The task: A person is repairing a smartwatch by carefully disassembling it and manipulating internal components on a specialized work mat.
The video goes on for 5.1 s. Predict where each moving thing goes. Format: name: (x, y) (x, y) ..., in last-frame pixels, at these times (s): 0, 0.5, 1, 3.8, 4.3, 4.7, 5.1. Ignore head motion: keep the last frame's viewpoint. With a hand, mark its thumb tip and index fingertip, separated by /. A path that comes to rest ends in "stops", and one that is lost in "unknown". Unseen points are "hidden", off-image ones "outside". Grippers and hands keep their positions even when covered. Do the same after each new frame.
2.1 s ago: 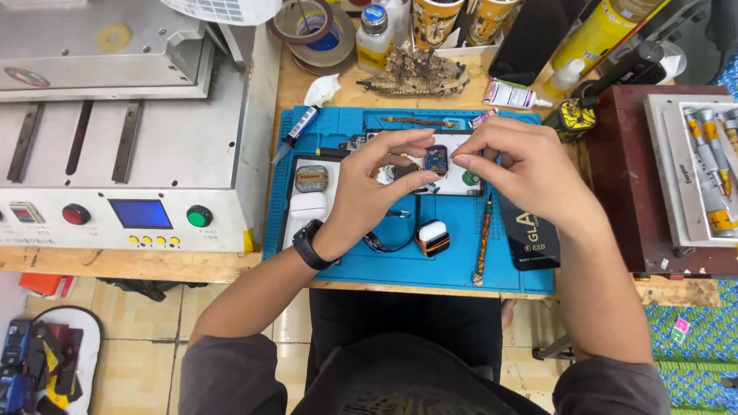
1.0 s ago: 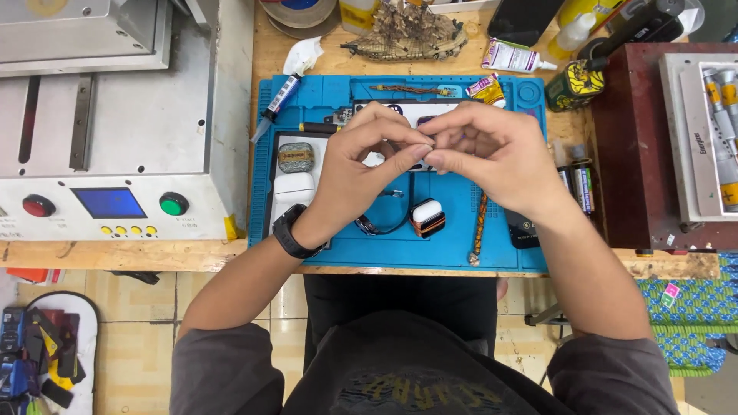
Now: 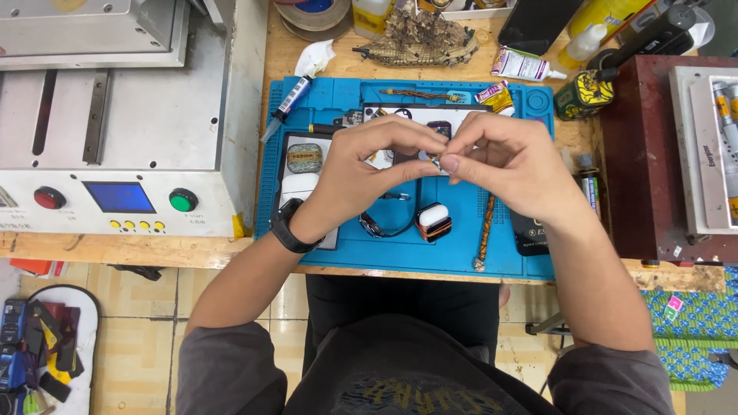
left hand: (438, 169)/(441, 144) (421, 140)/(426, 137) (424, 151)/(421, 114) unknown
right hand: (445, 163)/(442, 158) (453, 157)/(449, 154) (456, 158)/(454, 157) (497, 83)/(501, 89) (500, 79)/(501, 90) (523, 67)/(526, 74) (515, 74)/(517, 82)

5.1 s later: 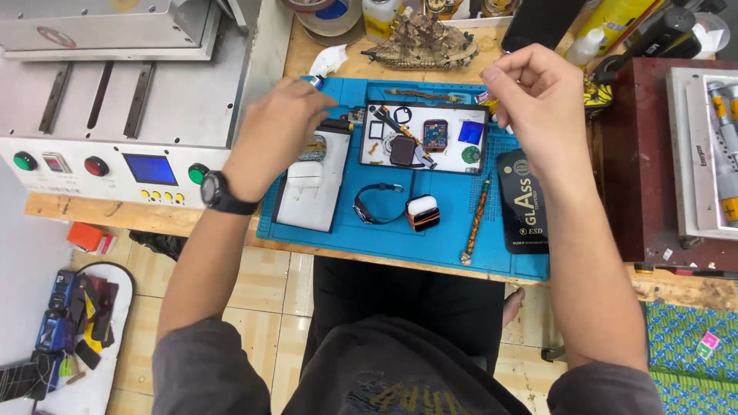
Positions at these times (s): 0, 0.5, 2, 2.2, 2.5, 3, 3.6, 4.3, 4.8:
left hand: (324, 112)/(330, 105) (329, 127)/(333, 116) (361, 77)/(370, 75) (397, 104)/(401, 90) (403, 106)/(407, 95) (408, 88)/(402, 88) (409, 99)/(403, 99) (413, 60)/(406, 63) (441, 57)/(441, 66)
right hand: (484, 70)/(486, 77) (447, 131)/(447, 132) (441, 138)/(442, 137) (440, 139)/(443, 136) (441, 135)/(442, 133) (442, 140)/(444, 137) (441, 142)/(444, 141) (441, 137)/(444, 139) (438, 108)/(437, 107)

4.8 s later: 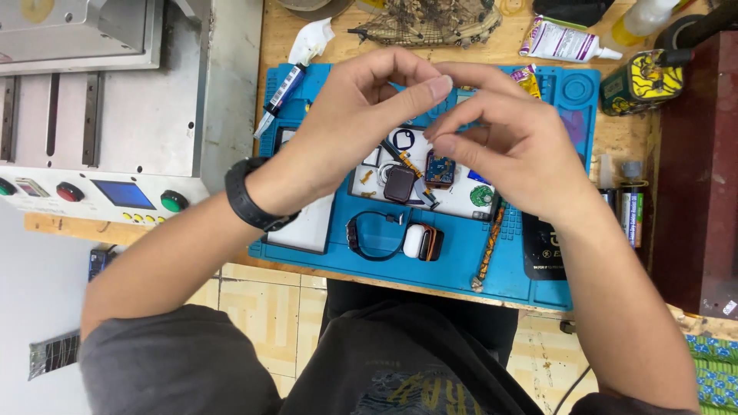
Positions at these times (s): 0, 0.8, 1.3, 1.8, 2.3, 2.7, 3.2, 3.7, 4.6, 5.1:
thin dark thread: hidden hidden (430, 140) (427, 155) (429, 158) (432, 155) (432, 157) (427, 160) (421, 165) (428, 164)
left hand: (439, 87)/(440, 92) (400, 136)/(408, 133) (387, 130)/(407, 119) (412, 174)/(439, 153) (402, 161)/(441, 175) (415, 179)/(446, 169) (428, 203)/(444, 177) (424, 195)/(395, 176) (421, 197)/(409, 174) (408, 194)/(411, 171)
right hand: (438, 144)/(437, 143) (429, 150)/(438, 102) (444, 138)/(436, 134) (435, 152)/(430, 151) (438, 153)/(435, 152) (439, 151)/(439, 151) (442, 152)/(439, 152) (436, 158)/(431, 153) (433, 167)/(434, 159) (438, 167)/(438, 159)

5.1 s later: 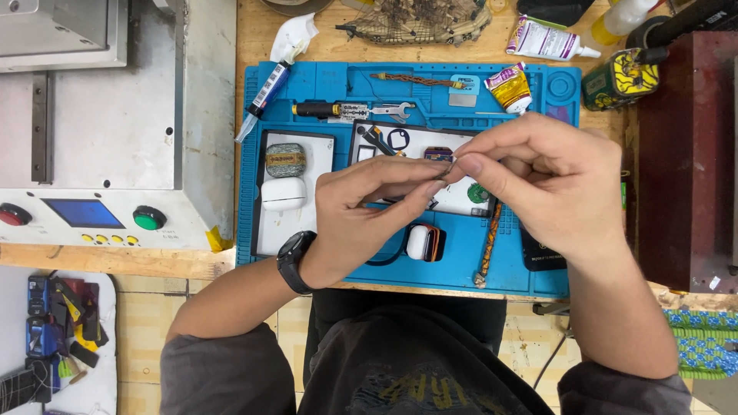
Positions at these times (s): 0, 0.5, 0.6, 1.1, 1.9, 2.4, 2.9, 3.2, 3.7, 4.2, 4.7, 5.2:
left hand: (433, 191)/(436, 167) (425, 178)/(437, 167) (426, 178)/(439, 169) (425, 174)/(440, 164) (421, 163)/(452, 167) (425, 170)/(451, 172) (427, 175)/(453, 171) (428, 174)/(446, 138) (438, 190)/(455, 158) (442, 195)/(455, 163) (441, 199)/(443, 180) (438, 196)/(445, 173)
right hand: (462, 162)/(463, 153) (460, 160)/(462, 151) (460, 158)/(460, 149) (459, 155)/(458, 145) (455, 165)/(448, 152) (463, 161)/(459, 147) (465, 159)/(461, 148) (462, 159)/(460, 151) (460, 157)/(457, 150) (458, 156)/(456, 148) (454, 165)/(451, 158) (452, 169)/(451, 166)

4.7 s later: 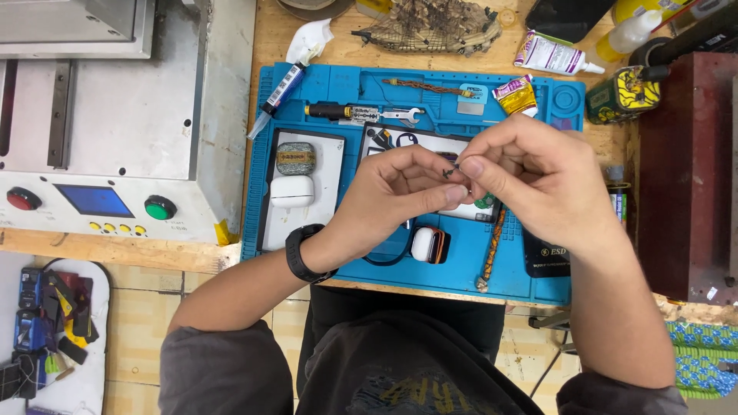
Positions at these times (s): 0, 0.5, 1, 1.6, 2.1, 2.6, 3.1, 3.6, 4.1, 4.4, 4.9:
thin dark thread: (458, 166) (458, 170) (457, 169) (457, 159) (440, 164) (427, 163) (400, 145) hidden hidden hidden hidden
left hand: (454, 197)/(457, 180) (452, 194)/(458, 172) (449, 192)/(453, 173) (448, 186)/(454, 173) (431, 188)/(441, 174) (408, 183)/(415, 181) (387, 162)/(397, 152) (432, 301)/(396, 285) (429, 294)/(393, 280) (430, 290)/(390, 276) (431, 285)/(394, 276)
right hand: (468, 166)/(464, 158) (466, 169)/(464, 166) (466, 168)/(464, 166) (464, 156)/(464, 150) (450, 161)/(452, 159) (443, 152)/(449, 151) (414, 138)/(422, 141) (351, 107)/(359, 108) (339, 88)/(347, 94) (339, 89)/(346, 93) (338, 88)/(343, 85)

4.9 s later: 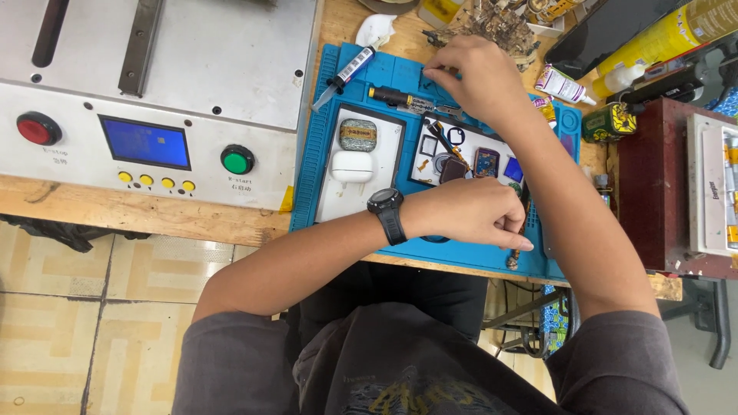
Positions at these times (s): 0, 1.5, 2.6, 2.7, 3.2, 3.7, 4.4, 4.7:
thin dark thread: hidden (606, 330) (556, 346) (556, 347) (547, 340) (528, 328) (537, 339) (530, 328)
left hand: (528, 247)/(489, 241) (625, 334)/(627, 303) (577, 341)/(580, 336) (577, 341)/(579, 336) (566, 335)/(564, 335) (559, 337)/(557, 303) (553, 330)/(546, 329) (522, 287)/(517, 292)
right hand: (428, 72)/(429, 72) (592, 330)/(590, 324) (547, 348)/(537, 345) (547, 349)/(537, 346) (536, 349)/(525, 345) (534, 347)/(523, 344) (528, 350)/(515, 347) (547, 334)/(539, 330)

